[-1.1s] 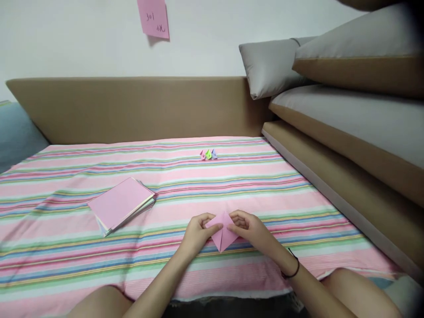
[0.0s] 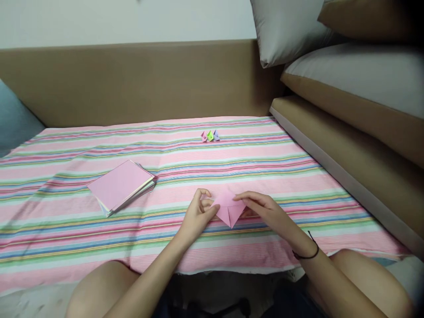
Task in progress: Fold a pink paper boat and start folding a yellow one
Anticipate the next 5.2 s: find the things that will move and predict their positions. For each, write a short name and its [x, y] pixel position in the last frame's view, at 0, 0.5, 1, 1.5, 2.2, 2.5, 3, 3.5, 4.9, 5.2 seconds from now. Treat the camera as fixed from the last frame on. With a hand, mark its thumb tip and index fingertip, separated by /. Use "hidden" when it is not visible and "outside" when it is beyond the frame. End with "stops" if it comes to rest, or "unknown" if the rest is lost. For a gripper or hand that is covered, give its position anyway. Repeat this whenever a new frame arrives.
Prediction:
folded pink origami paper: [229, 208] [225, 217] [228, 211] [224, 211] [232, 215] [230, 210] [223, 213] [221, 218] [228, 222] [228, 222]
left hand: [223, 205]/[213, 198] [225, 209]/[226, 207] [224, 210]/[228, 202] [229, 214]/[229, 207] [225, 218]/[229, 218] [227, 216]/[230, 214] [230, 213]/[219, 198] [227, 207]/[222, 220] [224, 206]/[221, 207] [224, 206]/[222, 208]
right hand: [242, 200]/[233, 198] [237, 220]/[227, 206] [237, 211]/[233, 207] [234, 211]/[236, 214] [241, 219]/[241, 220] [238, 218]/[242, 217] [232, 215]/[240, 217] [230, 216]/[234, 208] [235, 210]/[237, 206] [231, 216]/[232, 202]

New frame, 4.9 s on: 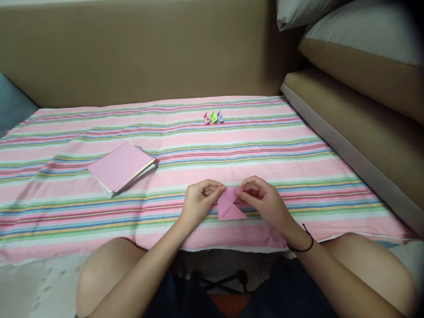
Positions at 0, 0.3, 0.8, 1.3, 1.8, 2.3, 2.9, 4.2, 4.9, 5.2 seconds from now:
folded pink origami paper: [230, 205] [231, 205] [233, 203] [233, 204] [235, 205] [234, 207] [236, 210] [234, 228] [236, 214] [234, 191]
left hand: [227, 189]/[224, 190] [227, 189]/[225, 191] [226, 189]/[226, 190] [228, 189]/[226, 191] [229, 189]/[227, 191] [222, 179]/[225, 187] [234, 200]/[230, 204] [236, 198]/[219, 209] [237, 204]/[230, 207] [226, 190]/[228, 191]
right hand: [239, 193]/[241, 189] [234, 199]/[236, 185] [237, 196]/[237, 198] [240, 191]/[238, 199] [244, 185]/[240, 198] [234, 199]/[234, 202] [233, 203]/[239, 212] [231, 225]/[246, 230] [234, 209]/[239, 214] [243, 194]/[241, 191]

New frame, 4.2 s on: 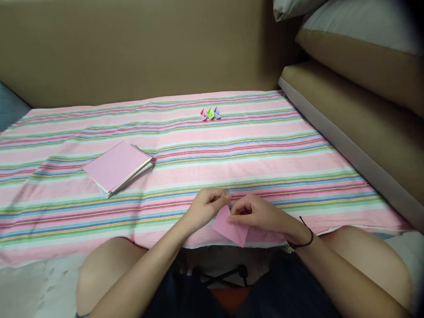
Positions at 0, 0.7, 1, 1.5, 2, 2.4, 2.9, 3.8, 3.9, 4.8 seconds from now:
folded pink origami paper: [232, 225] [233, 211] [231, 188] [231, 200] [230, 195] [229, 194] [225, 196] [231, 195] [231, 196] [227, 195]
left hand: [233, 195]/[217, 207] [234, 200]/[227, 204] [223, 187]/[226, 188] [227, 213]/[232, 206] [226, 198]/[224, 202] [223, 197]/[222, 200] [237, 222]/[236, 205] [228, 198]/[228, 198] [228, 198]/[228, 195] [226, 198]/[223, 189]
right hand: [228, 221]/[244, 226] [231, 206]/[237, 211] [240, 191]/[239, 188] [239, 204]/[233, 205] [234, 197]/[234, 199] [234, 194]/[235, 198] [235, 195]/[235, 196] [240, 193]/[239, 188] [238, 193]/[239, 187] [238, 195]/[229, 192]

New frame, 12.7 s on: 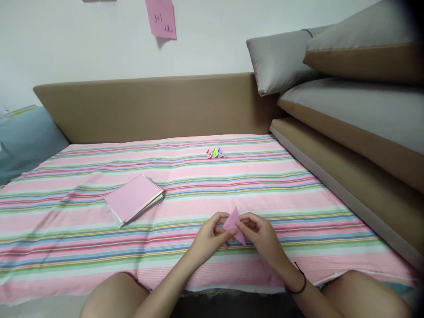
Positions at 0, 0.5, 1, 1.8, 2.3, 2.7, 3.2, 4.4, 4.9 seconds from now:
folded pink origami paper: [235, 225] [235, 233] [237, 233] [238, 233] [241, 229] [240, 232] [236, 238] [233, 247] [239, 245]
left hand: [237, 231]/[233, 222] [234, 225]/[233, 230] [232, 225]/[231, 226] [235, 225]/[233, 225] [241, 238]/[238, 217] [234, 239]/[236, 216] [233, 236]/[234, 214] [233, 242]/[237, 229] [231, 240]/[236, 226]
right hand: [235, 223]/[234, 225] [238, 231]/[232, 227] [242, 230]/[236, 227] [238, 232]/[236, 230] [245, 235]/[237, 222] [243, 233]/[237, 223] [241, 238]/[233, 226] [238, 250]/[235, 247] [242, 239]/[238, 228]

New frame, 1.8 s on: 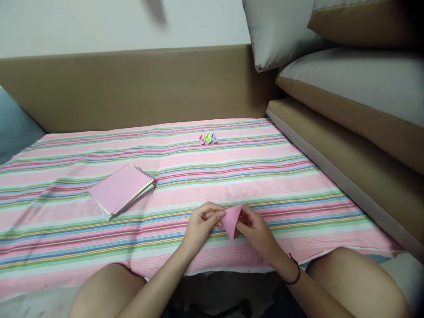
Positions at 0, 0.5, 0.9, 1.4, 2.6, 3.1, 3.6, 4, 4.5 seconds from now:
folded pink origami paper: [231, 220] [234, 216] [232, 219] [229, 225] [225, 235] [232, 232] [238, 221] [235, 223] [227, 219]
left hand: [227, 212]/[226, 212] [234, 225]/[231, 204] [227, 226]/[229, 203] [226, 223]/[227, 201] [225, 229]/[230, 217] [224, 227]/[228, 213] [235, 229]/[227, 209] [242, 230]/[234, 213] [235, 225]/[228, 218]
right hand: [231, 219]/[229, 217] [238, 221]/[230, 209] [236, 219]/[230, 210] [234, 225]/[226, 214] [230, 237]/[227, 235] [235, 226]/[230, 216] [243, 218]/[242, 215] [241, 220]/[236, 218] [234, 216]/[230, 208]

